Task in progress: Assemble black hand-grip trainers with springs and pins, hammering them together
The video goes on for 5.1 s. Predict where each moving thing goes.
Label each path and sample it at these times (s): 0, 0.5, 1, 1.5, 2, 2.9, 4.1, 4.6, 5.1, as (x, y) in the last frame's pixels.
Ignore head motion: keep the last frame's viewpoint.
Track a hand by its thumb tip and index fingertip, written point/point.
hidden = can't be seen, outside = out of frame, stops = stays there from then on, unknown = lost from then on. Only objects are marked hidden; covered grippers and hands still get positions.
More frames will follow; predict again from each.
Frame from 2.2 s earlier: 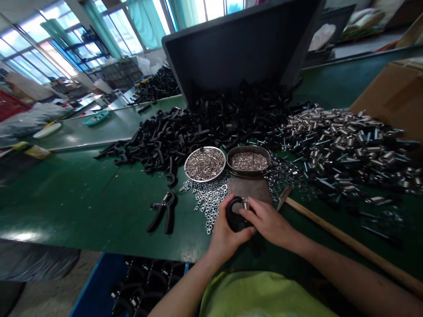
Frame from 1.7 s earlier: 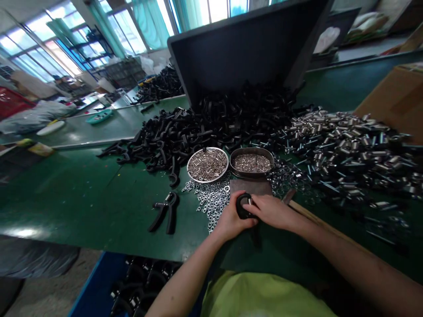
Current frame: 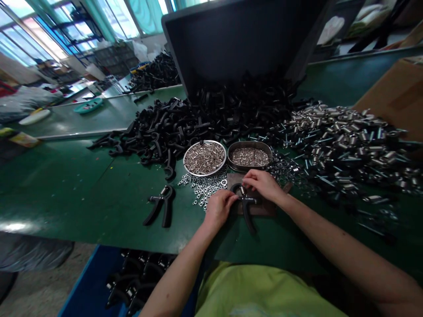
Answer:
wooden-handled hammer: (288, 188) (288, 188) (325, 221) (281, 207) (304, 228) (288, 198) hidden hidden (322, 216)
left hand: (236, 196)/(236, 199) (238, 196)/(237, 198) (238, 195)/(238, 196) (242, 198)/(240, 198) (233, 209)/(241, 196) (253, 220)/(251, 206) (244, 161)/(244, 160) (238, 189)/(236, 188) (247, 199)/(246, 198)
right hand: (244, 179)/(243, 182) (239, 185)/(240, 186) (301, 211)/(306, 208) (264, 192)/(256, 184) (278, 211)/(269, 199) (245, 161)/(244, 161) (253, 184)/(252, 186) (250, 184)/(251, 185) (292, 203)/(292, 196)

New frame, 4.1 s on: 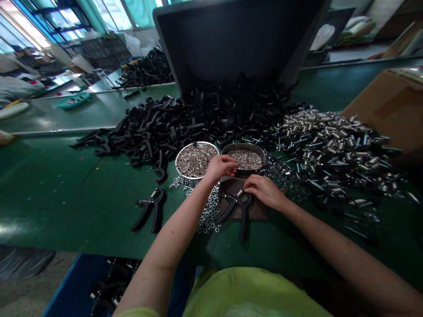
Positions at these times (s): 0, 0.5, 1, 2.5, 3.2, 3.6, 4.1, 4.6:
wooden-handled hammer: hidden hidden (312, 222) (293, 236) (291, 213) (315, 227) (322, 226) (334, 223)
black hand-grip trainer: (238, 207) (238, 207) (240, 206) (239, 208) (240, 204) (191, 193) (152, 203) (148, 204)
left hand: (237, 165)/(237, 164) (231, 194)/(229, 192) (240, 203)/(239, 202) (234, 213)/(231, 209) (232, 212)/(231, 209) (185, 196)/(183, 196) (152, 195)/(148, 191) (227, 145)/(231, 143)
right hand: (246, 188)/(245, 190) (243, 188)/(244, 189) (284, 207)/(283, 200) (274, 217)/(261, 206) (269, 196)/(260, 184) (296, 216)/(290, 201) (290, 199)/(286, 193) (297, 193)/(290, 192)

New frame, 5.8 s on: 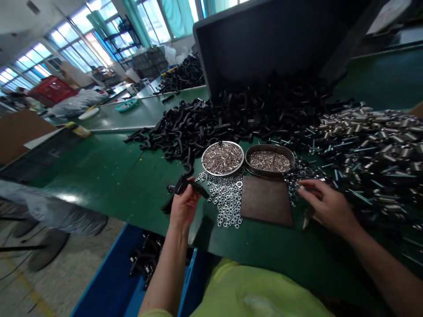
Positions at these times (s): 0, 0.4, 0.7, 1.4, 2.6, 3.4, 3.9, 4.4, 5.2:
black slotted grip handle: (190, 185) (205, 203) (206, 203) (234, 215) hidden (269, 222) (264, 221) (258, 218) (260, 216)
steel coil spring: (301, 187) (268, 208) (271, 212) (262, 214) hidden (274, 200) (274, 201) (259, 195) (254, 193)
adjustment screw with black knob: hidden hidden hidden hidden hidden hidden hidden (310, 163) (279, 201)
left hand: (193, 185)/(192, 180) (209, 201)/(210, 200) (210, 202)/(211, 199) (257, 217)/(254, 214) unknown
right hand: (300, 190)/(298, 185) (265, 211)/(266, 205) (267, 214)/(267, 209) (265, 208)/(264, 206) (291, 195)/(287, 197) (273, 206)/(270, 206) (308, 169)/(300, 165) (314, 169)/(305, 162) (281, 202)/(274, 197)

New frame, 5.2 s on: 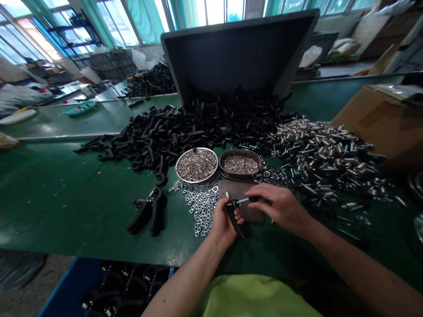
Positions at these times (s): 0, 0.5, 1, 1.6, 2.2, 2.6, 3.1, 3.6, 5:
black slotted grip handle: (234, 217) (229, 214) (224, 205) (234, 208) (233, 208) (233, 209) (237, 208) (236, 208) (231, 206)
steel coil spring: (228, 195) (222, 192) (222, 188) (230, 193) (237, 197) (238, 197) (239, 197) stops
adjustment screw with black knob: (249, 200) (236, 204) (234, 201) hidden hidden hidden hidden hidden hidden
left hand: (231, 197)/(235, 205) (228, 197)/(230, 203) (230, 198)/(222, 196) (242, 217)/(234, 201) (241, 217)/(232, 201) (241, 217)/(231, 203) (242, 218)/(237, 197) (242, 218)/(237, 198) (242, 214)/(235, 196)
right hand: (251, 201)/(244, 197) (238, 205)/(234, 196) (237, 197)/(236, 200) (206, 167)/(205, 169) (233, 186)/(229, 189) (234, 201)/(229, 202) (250, 167)/(250, 169) (251, 164)/(250, 168) (240, 198)/(241, 200)

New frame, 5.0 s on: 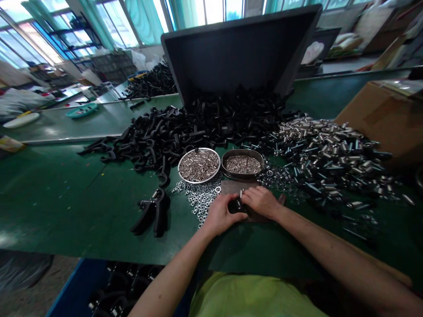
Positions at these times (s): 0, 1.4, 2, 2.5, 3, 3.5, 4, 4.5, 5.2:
wooden-handled hammer: (321, 229) (288, 222) (309, 226) stops
black hooked grip handle: hidden hidden (159, 173) (163, 169) (163, 168) (223, 213) (224, 216) (225, 219) (229, 209)
black slotted grip handle: (235, 206) (236, 211) (245, 207) (262, 222) (261, 222) (244, 230) (243, 231) (244, 230) (245, 223)
steel coil spring: (243, 194) hidden (252, 190) (253, 196) (253, 197) (238, 192) (237, 200) stops
left hand: (246, 215)/(239, 196) (244, 221)/(235, 203) (243, 211)/(241, 201) (164, 167)/(173, 160) (165, 166)/(169, 164) (241, 213)/(227, 199) (242, 214)/(231, 198) (244, 223)/(226, 192) (240, 210)/(233, 189)
right hand: (243, 198)/(244, 200) (270, 209)/(261, 198) (249, 203)/(246, 196) (251, 202)/(251, 203) (251, 202)/(250, 204) (242, 200)/(238, 203) (246, 210)/(241, 203) (233, 205)/(233, 210) (237, 201)/(243, 204)

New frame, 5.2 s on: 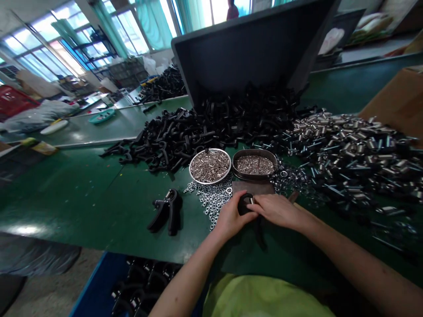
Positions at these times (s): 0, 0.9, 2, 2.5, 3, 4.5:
wooden-handled hammer: (334, 231) (334, 231) (334, 231) (336, 232) (311, 253) (325, 222)
black hooked grip handle: (241, 211) (237, 213) (237, 207) (239, 208) (237, 210) (262, 216)
black slotted grip handle: (258, 226) (254, 222) (254, 221) (254, 223) (253, 223) (244, 213)
adjustment screw with black knob: hidden (258, 207) hidden (260, 209) (259, 208) (239, 202)
left hand: (253, 213)/(245, 191) (185, 166)/(180, 165) (243, 204)/(243, 206) (247, 206)/(247, 207) (239, 215)/(239, 202) (268, 232)/(260, 214)
right hand: (249, 203)/(255, 206) (216, 169)/(216, 170) (247, 193)/(245, 194) (309, 219)/(313, 217) (296, 218)/(287, 217) (270, 171)/(271, 173)

